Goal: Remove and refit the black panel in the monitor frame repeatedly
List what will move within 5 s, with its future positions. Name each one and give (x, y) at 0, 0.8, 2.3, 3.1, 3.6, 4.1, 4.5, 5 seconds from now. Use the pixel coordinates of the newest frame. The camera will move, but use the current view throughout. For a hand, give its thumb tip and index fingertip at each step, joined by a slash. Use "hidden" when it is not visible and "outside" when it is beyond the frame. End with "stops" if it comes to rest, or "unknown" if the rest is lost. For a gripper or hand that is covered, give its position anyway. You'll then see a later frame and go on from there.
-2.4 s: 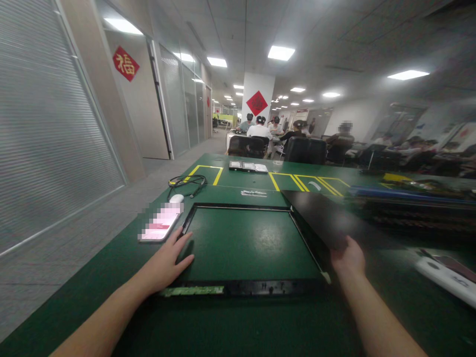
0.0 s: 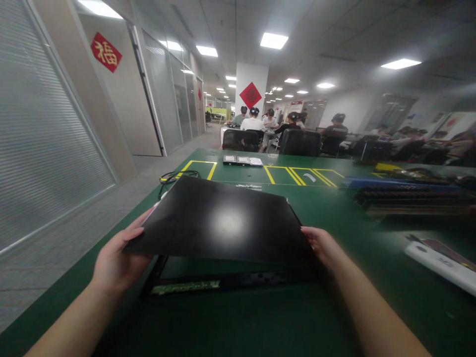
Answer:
black flat display panel: (225, 220) (223, 220) (226, 224) (229, 225) (230, 225) stops
left hand: (149, 227)/(159, 209) (151, 231)/(159, 213) (158, 235)/(161, 216) (164, 235)/(166, 218) (167, 236)/(169, 219) stops
right hand: (298, 231)/(298, 231) (302, 232)/(302, 222) (305, 230)/(301, 227) (308, 231)/(306, 224) stops

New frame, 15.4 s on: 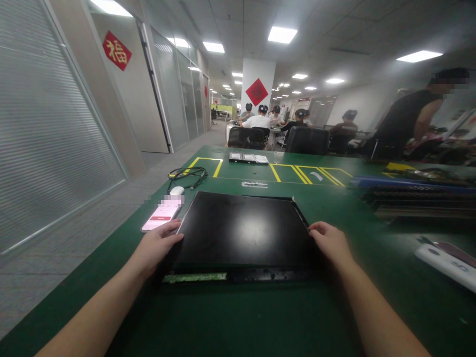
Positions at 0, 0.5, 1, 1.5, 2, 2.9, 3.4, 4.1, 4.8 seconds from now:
left hand: (185, 232)/(185, 226) (185, 237)/(186, 233) (187, 238)/(188, 235) (185, 238)/(188, 238) (185, 237)/(187, 236) (188, 248)/(188, 230) (183, 267)/(195, 236) (186, 266)/(203, 246) (175, 236)/(183, 232)

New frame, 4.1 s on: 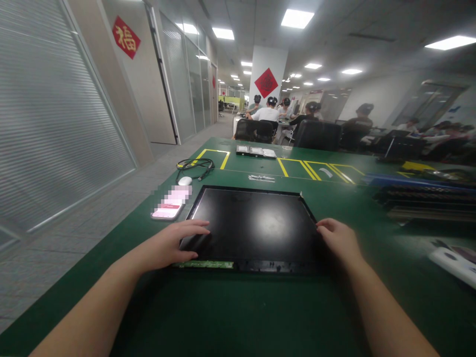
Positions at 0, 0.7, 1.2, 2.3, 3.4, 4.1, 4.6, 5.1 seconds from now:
left hand: (195, 253)/(210, 235) (184, 223)/(191, 221) (187, 229)/(192, 221) (185, 231)/(192, 220) (198, 253)/(210, 232) (194, 253)/(209, 233) (198, 251)/(208, 232) (189, 228)/(194, 218)

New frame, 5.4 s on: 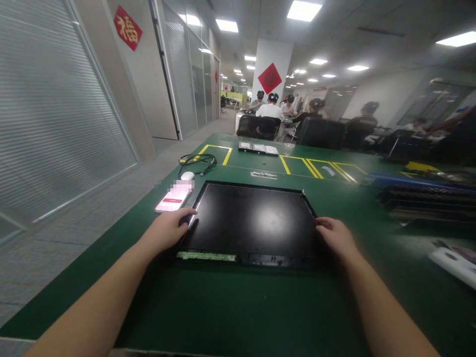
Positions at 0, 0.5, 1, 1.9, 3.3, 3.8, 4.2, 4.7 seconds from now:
black flat display panel: (252, 216) (251, 213) (251, 211) (250, 213) (263, 204) (297, 205) (323, 206) (353, 207)
left hand: (186, 225)/(196, 214) (191, 215)/(192, 202) (191, 210)/(193, 203) (198, 216)/(200, 209) (198, 206)/(196, 200) (200, 219)/(198, 204) (202, 221)/(200, 206) (200, 224)/(201, 208)
right hand: (318, 226)/(314, 222) (317, 227)/(313, 222) (317, 227)/(314, 222) (317, 227)/(315, 222) (339, 212)/(328, 211) unknown

